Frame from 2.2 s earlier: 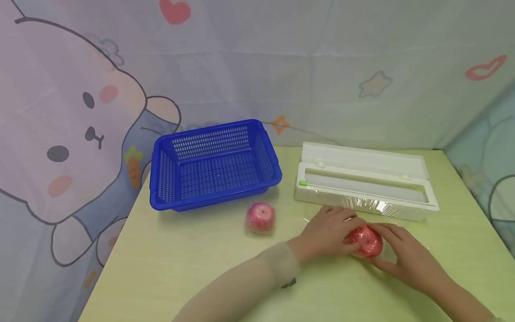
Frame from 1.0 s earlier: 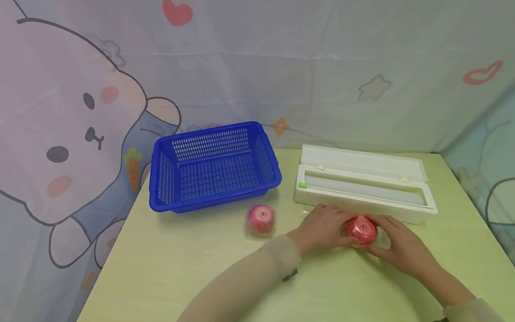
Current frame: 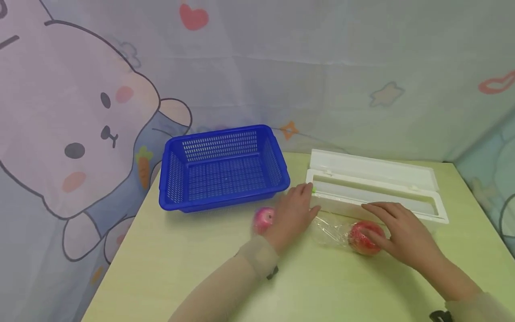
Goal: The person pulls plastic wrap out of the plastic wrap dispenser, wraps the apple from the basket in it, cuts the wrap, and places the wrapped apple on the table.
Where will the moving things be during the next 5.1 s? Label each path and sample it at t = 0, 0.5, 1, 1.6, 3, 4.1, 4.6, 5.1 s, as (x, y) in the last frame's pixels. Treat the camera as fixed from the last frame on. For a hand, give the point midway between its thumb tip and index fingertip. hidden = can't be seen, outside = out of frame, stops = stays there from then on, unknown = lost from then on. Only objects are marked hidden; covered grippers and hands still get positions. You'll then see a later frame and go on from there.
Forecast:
green cutter slider: (314, 190) (314, 190) (312, 190) (313, 190) (332, 193) (336, 195) (357, 200) (371, 202)
right hand: (359, 214) (328, 193) (316, 190) (317, 190) (334, 193) (336, 193) (358, 199) (371, 202)

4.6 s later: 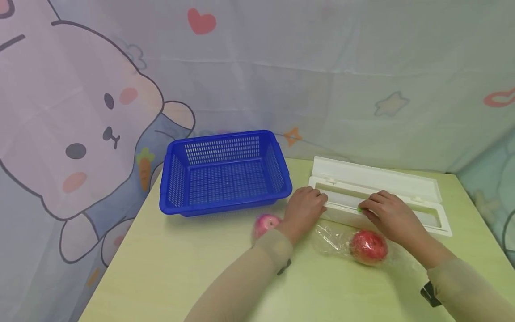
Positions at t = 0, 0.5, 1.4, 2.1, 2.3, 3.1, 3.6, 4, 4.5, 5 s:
green cutter slider: (360, 208) (374, 211) hidden hidden hidden hidden hidden hidden (448, 228) (448, 228)
left hand: (326, 201) (326, 201) (326, 202) (326, 202) (326, 202) (330, 198) (328, 206) (329, 213) (329, 225) (326, 237)
right hand: (361, 207) (374, 211) (411, 220) (434, 227) (439, 228) (413, 224) (415, 231) (417, 237) (416, 248) (413, 259)

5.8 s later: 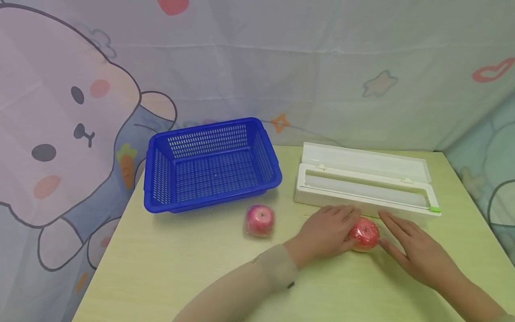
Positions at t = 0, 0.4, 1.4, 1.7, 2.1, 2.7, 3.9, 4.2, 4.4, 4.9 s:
red apple: (364, 234) (364, 234) (362, 234) (348, 230) (342, 226) (337, 223) (331, 227) (329, 225) (332, 229) (331, 230)
clear plastic wrap sheet: (364, 234) (364, 234) (362, 234) (348, 230) (342, 226) (337, 222) (331, 227) (329, 225) (332, 229) (331, 230)
left hand: (358, 220) (359, 225) (359, 229) (347, 225) (340, 221) (337, 216) (330, 219) (329, 219) (333, 222) (332, 223)
right hand: (376, 223) (366, 230) (367, 223) (355, 220) (352, 215) (350, 214) (344, 217) (358, 220) (361, 218) (347, 216)

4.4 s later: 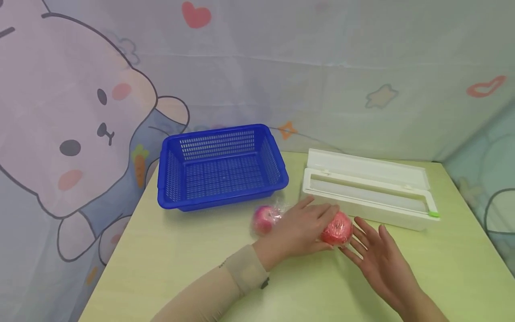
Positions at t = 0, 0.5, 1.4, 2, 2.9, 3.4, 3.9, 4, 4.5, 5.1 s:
left hand: (337, 222) (336, 224) (337, 218) (330, 220) (326, 209) (325, 209) (315, 217) (315, 217) (308, 215) (317, 213)
right hand: (365, 217) (351, 216) (345, 215) (350, 214) (351, 217) (351, 217) (343, 218) (342, 218) (349, 219) (345, 222)

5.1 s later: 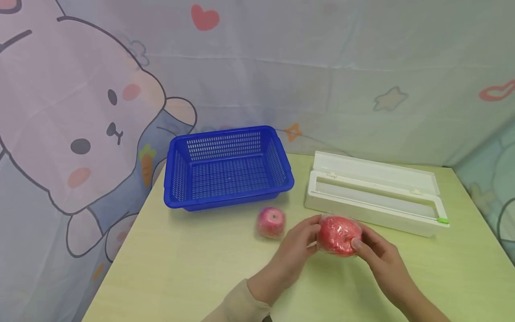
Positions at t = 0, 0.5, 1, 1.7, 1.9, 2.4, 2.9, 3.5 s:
red apple: (340, 236) (339, 239) (335, 238) (332, 240) (333, 241) (331, 241) (324, 242) (318, 235)
clear plastic wrap sheet: (339, 235) (338, 238) (334, 237) (331, 239) (332, 240) (331, 241) (324, 242) (318, 235)
left hand: (323, 216) (330, 224) (325, 222) (328, 216) (328, 220) (320, 217) (316, 224) (304, 228)
right hand: (351, 226) (350, 227) (339, 232) (333, 236) (334, 236) (333, 235) (326, 237) (321, 231)

